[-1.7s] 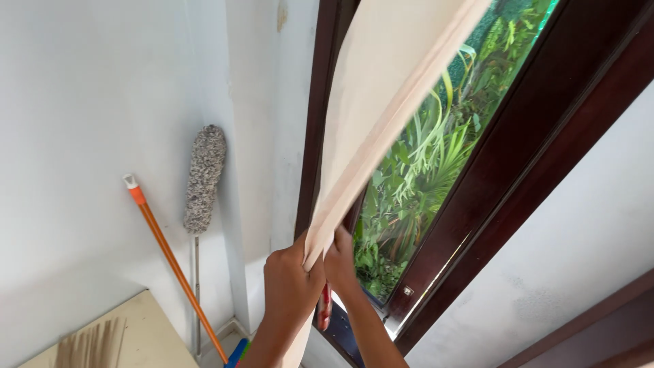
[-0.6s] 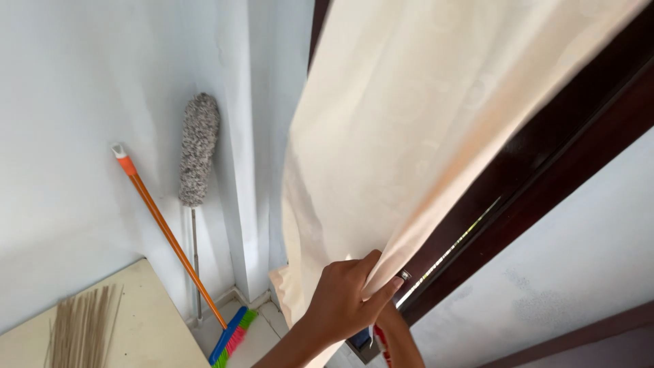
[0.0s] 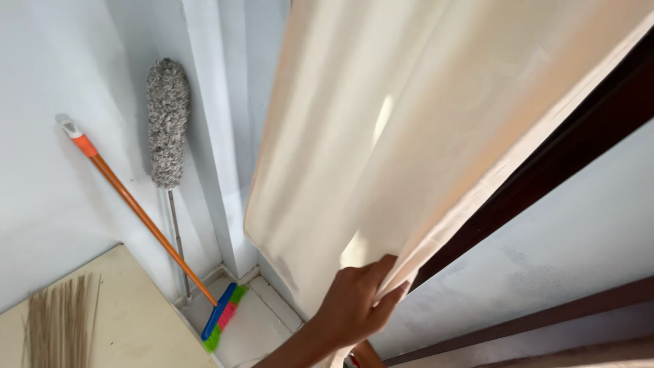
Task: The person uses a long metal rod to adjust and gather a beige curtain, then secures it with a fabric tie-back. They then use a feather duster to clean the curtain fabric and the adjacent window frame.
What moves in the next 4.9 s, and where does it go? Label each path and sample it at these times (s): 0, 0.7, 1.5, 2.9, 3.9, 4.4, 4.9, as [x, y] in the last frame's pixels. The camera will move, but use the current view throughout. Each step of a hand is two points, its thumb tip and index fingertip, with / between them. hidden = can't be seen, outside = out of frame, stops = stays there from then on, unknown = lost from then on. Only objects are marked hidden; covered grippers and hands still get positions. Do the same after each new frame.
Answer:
short beige curtain: [409, 153] [398, 183] [384, 219] [404, 233] [331, 208] [340, 205] [300, 222]
brown and pink feather duster: [364, 326] [345, 329] [363, 349] outside [364, 328] outside outside
left hand: [407, 288]/[404, 268] [338, 308]/[347, 280] [332, 333]/[346, 286] [329, 345]/[343, 300] [237, 336]/[245, 286] outside/[238, 364] outside
right hand: [359, 307]/[355, 306] [355, 331]/[341, 337] outside outside outside outside outside

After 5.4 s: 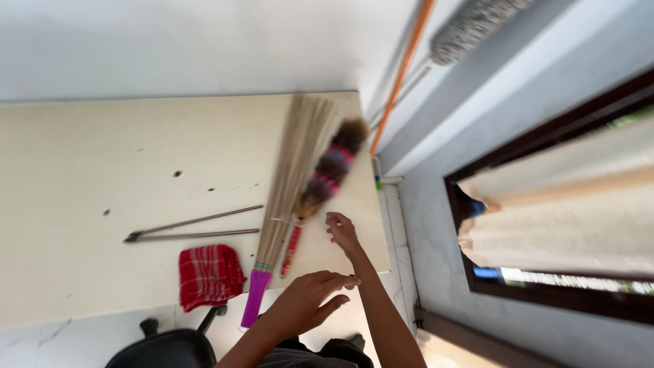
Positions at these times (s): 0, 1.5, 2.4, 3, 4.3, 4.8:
beige fabric tie-back strip: hidden outside outside outside [502, 346] [498, 345]
left hand: [347, 302]/[358, 285] outside outside outside [535, 317]/[523, 284] [639, 178]/[620, 125]
right hand: [330, 218]/[328, 215] outside outside outside outside [510, 341]/[514, 337]

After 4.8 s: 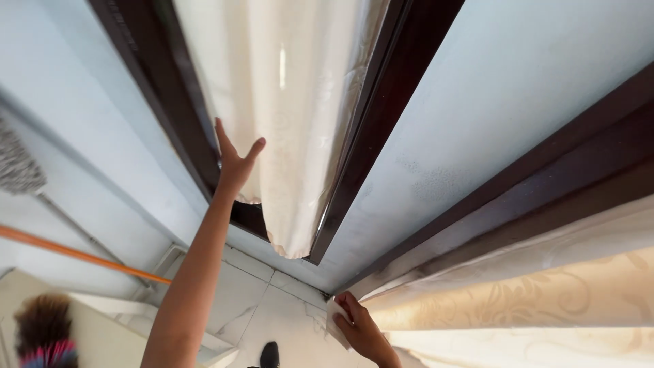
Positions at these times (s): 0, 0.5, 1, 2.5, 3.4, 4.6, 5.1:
short beige curtain: [291, 102] [323, 101] [292, 128] [330, 93] [315, 101] [305, 123] [300, 124]
beige fabric tie-back strip: [337, 322] [323, 277] [349, 285] [258, 243] [342, 256] [297, 272] [289, 273]
left hand: [264, 142]/[219, 119] [310, 202]/[293, 178] [277, 248]/[282, 241] [297, 252]/[292, 239] [296, 258]/[292, 223] [293, 274]/[293, 237] [287, 273]/[278, 232]
right hand: [336, 315]/[337, 306] [329, 277]/[330, 265] [355, 287]/[355, 275] [219, 283]/[218, 257] [332, 266]/[335, 248] [319, 254]/[308, 270] [306, 275]/[297, 260]

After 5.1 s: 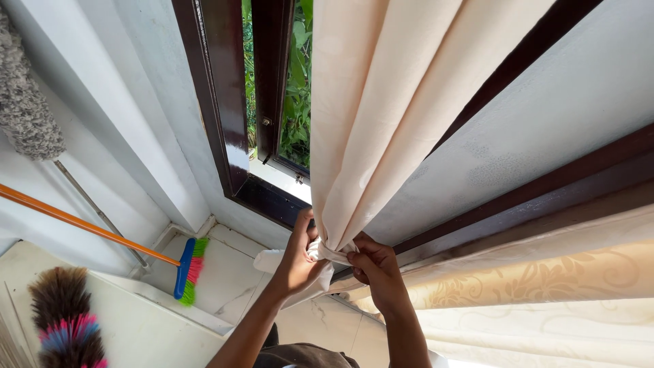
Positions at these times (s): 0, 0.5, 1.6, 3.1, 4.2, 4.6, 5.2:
short beige curtain: [383, 107] [381, 109] [388, 109] [363, 101] [502, 188] outside outside
beige fabric tie-back strip: [335, 254] [336, 256] [340, 246] [331, 236] [515, 341] outside outside
left hand: [342, 252]/[329, 213] [350, 256]/[339, 227] [336, 276]/[334, 261] [302, 230]/[296, 226] outside outside outside
right hand: [352, 255]/[342, 241] [360, 257]/[347, 249] [358, 248]/[344, 235] [360, 240]/[358, 235] outside outside outside

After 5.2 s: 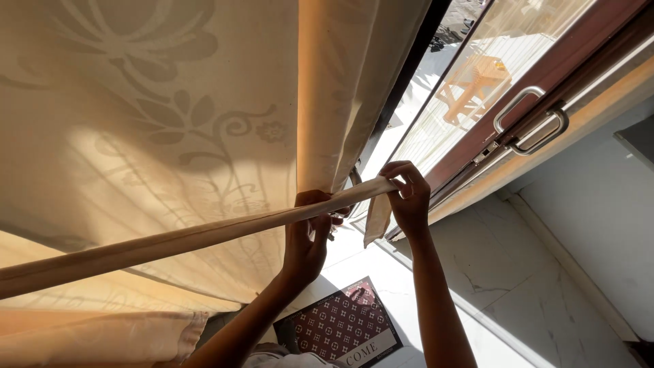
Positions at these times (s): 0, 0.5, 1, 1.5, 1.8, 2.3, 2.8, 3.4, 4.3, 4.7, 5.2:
short beige curtain: [92, 339] [188, 275] stops
beige fabric tie-back strip: [215, 233] [209, 226] [196, 211] [203, 206] [218, 196] [217, 192] [212, 196] [221, 192] [217, 183] [220, 180] [222, 186]
left hand: [318, 209]/[328, 199] [338, 186]/[345, 184] [340, 174]/[345, 170] [342, 168]/[348, 164] [345, 168]/[350, 162] [349, 172]/[352, 167] [363, 175]/[347, 164] [372, 176]/[349, 161] [368, 173]/[354, 165] [371, 173]/[356, 165] [366, 171]/[349, 163]
right hand: [380, 185]/[384, 177] [361, 183]/[363, 172] [368, 180]/[353, 173] [381, 210]/[379, 183] [374, 237]/[367, 223] [382, 186]/[387, 183] [393, 130]/[357, 139] [381, 196]/[367, 148] [371, 173]/[375, 121] [372, 168]/[362, 125] [372, 172]/[375, 152]

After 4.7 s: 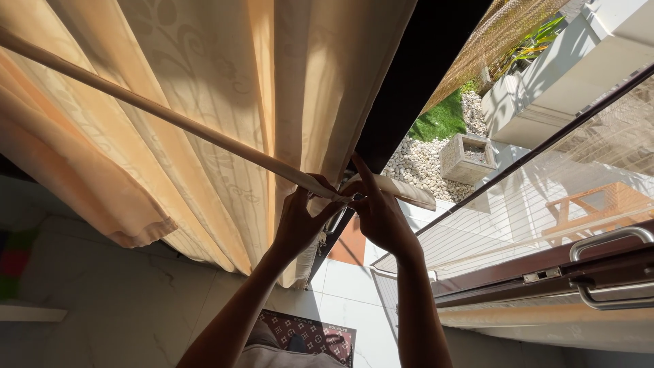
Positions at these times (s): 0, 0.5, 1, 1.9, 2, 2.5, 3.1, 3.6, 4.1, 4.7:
beige fabric tie-back strip: [189, 125] [191, 132] [195, 136] [198, 134] [201, 137] [200, 140] [191, 140] [191, 143] [188, 149] [173, 163]
left hand: [342, 205]/[333, 189] [339, 201]/[329, 183] [346, 204]/[334, 187] [344, 199]/[339, 189] [341, 198]/[338, 189] [328, 182]/[330, 191] [334, 189]/[335, 195] [332, 190]/[330, 191] [330, 194]/[328, 194] [222, 278]/[221, 279]
right hand: [350, 203]/[356, 154] [348, 206]/[358, 188] [355, 199]/[356, 190] [335, 218]/[355, 204] [338, 215]/[352, 206] [358, 219]/[355, 213] [350, 225]/[355, 213] [354, 244]/[356, 245] [364, 243]/[365, 246] [267, 303]/[269, 297]

